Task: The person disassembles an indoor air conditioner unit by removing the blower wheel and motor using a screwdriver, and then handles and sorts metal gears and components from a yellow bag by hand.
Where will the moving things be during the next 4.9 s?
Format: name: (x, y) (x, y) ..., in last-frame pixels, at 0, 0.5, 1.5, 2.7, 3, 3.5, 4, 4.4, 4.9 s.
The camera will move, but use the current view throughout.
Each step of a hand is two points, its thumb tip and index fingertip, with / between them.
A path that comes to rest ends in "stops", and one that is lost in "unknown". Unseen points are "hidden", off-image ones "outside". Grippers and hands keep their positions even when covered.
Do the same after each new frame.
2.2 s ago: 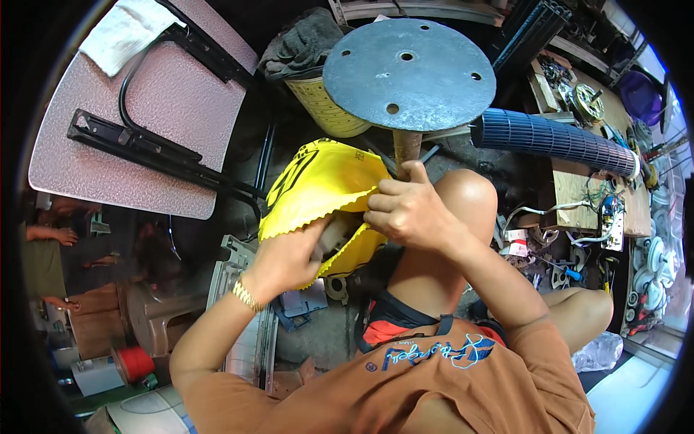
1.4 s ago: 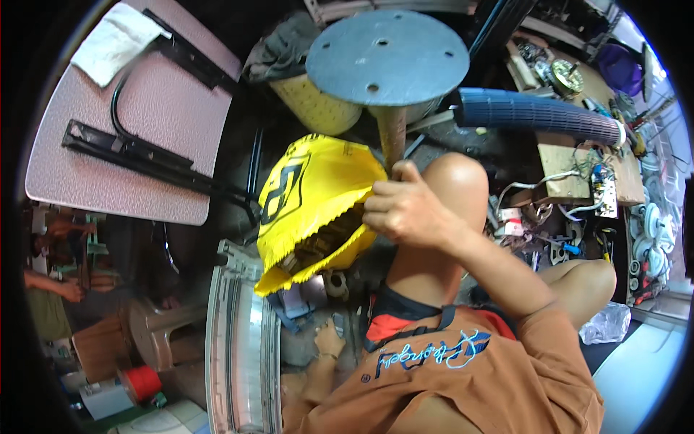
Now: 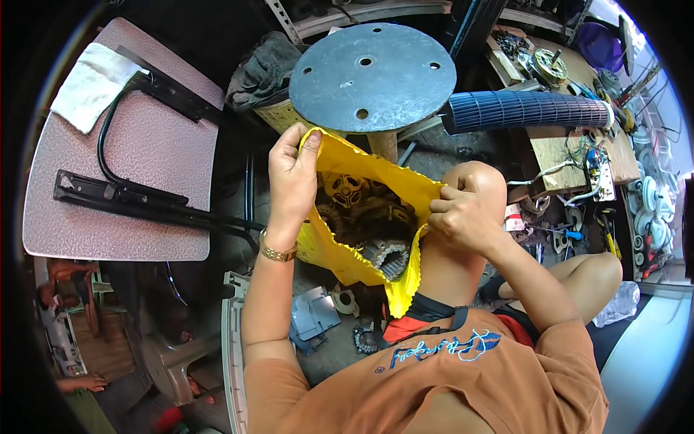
yellow printed bag: (363, 217) (356, 219) (337, 227) (330, 227) (334, 232) (329, 242) (334, 248) (332, 246) (335, 241)
silver perforated motor housing: hidden hidden hidden hidden hidden (351, 238) (268, 325) (350, 341) (363, 328)
left hand: (318, 132)/(319, 149) (316, 140)/(312, 159) (327, 164)/(318, 184) (365, 237)/(359, 210) (371, 240)/(367, 217) (326, 216)/(327, 197) (244, 325)/(232, 321) (332, 344)/(326, 335) (344, 328)/(349, 327)
right hand: (436, 226)/(443, 228) (322, 183)/(314, 169) (321, 157)/(317, 149) (324, 203)/(319, 190) (357, 245)/(353, 230) (390, 262)/(391, 259) (385, 247)/(390, 243) (390, 249)/(389, 247) (391, 255)/(388, 250)

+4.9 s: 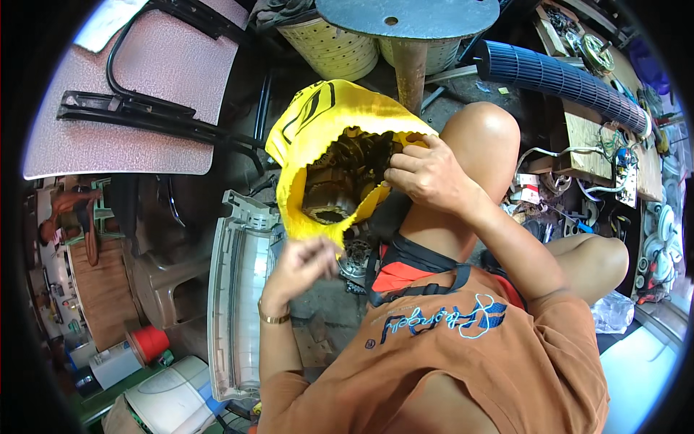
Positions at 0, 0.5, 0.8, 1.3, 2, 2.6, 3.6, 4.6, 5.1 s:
yellow printed bag: (338, 157) (336, 159) (333, 164) (330, 163) (331, 167) (329, 163) (329, 152) (325, 145) (337, 143)
grey laminated motor stator: (329, 202) (336, 215) (304, 307) (327, 296) (351, 284) (351, 284) (351, 284) hidden hidden
left hand: (333, 257)/(338, 257) (313, 225)/(326, 199) (285, 312)/(280, 284) (349, 269)/(334, 258) (315, 108)/(320, 102) (345, 109)/(331, 92) (332, 109)/(330, 101) (330, 132)/(331, 124) (348, 122)/(349, 113)
right hand: (397, 182)/(395, 177) (403, 181)/(401, 174) (390, 179)/(388, 174) (396, 176)/(391, 174) (394, 183)/(394, 173) (376, 90)/(374, 89) (374, 84)/(363, 79) (360, 124)/(356, 119) (385, 112)/(380, 104)

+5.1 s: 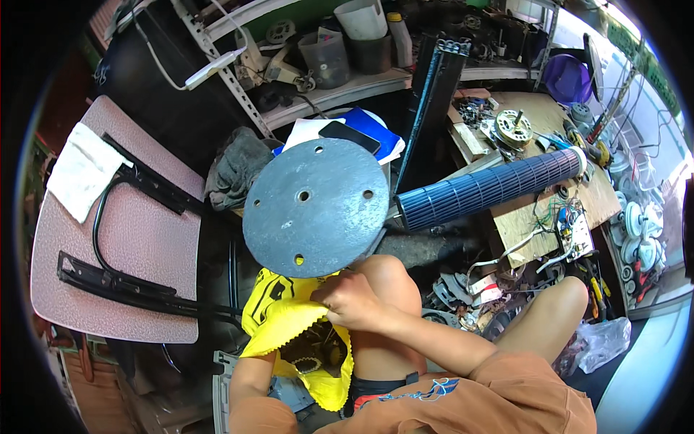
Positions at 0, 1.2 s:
left hand: (306, 305)/(305, 294) (350, 387)/(330, 352)

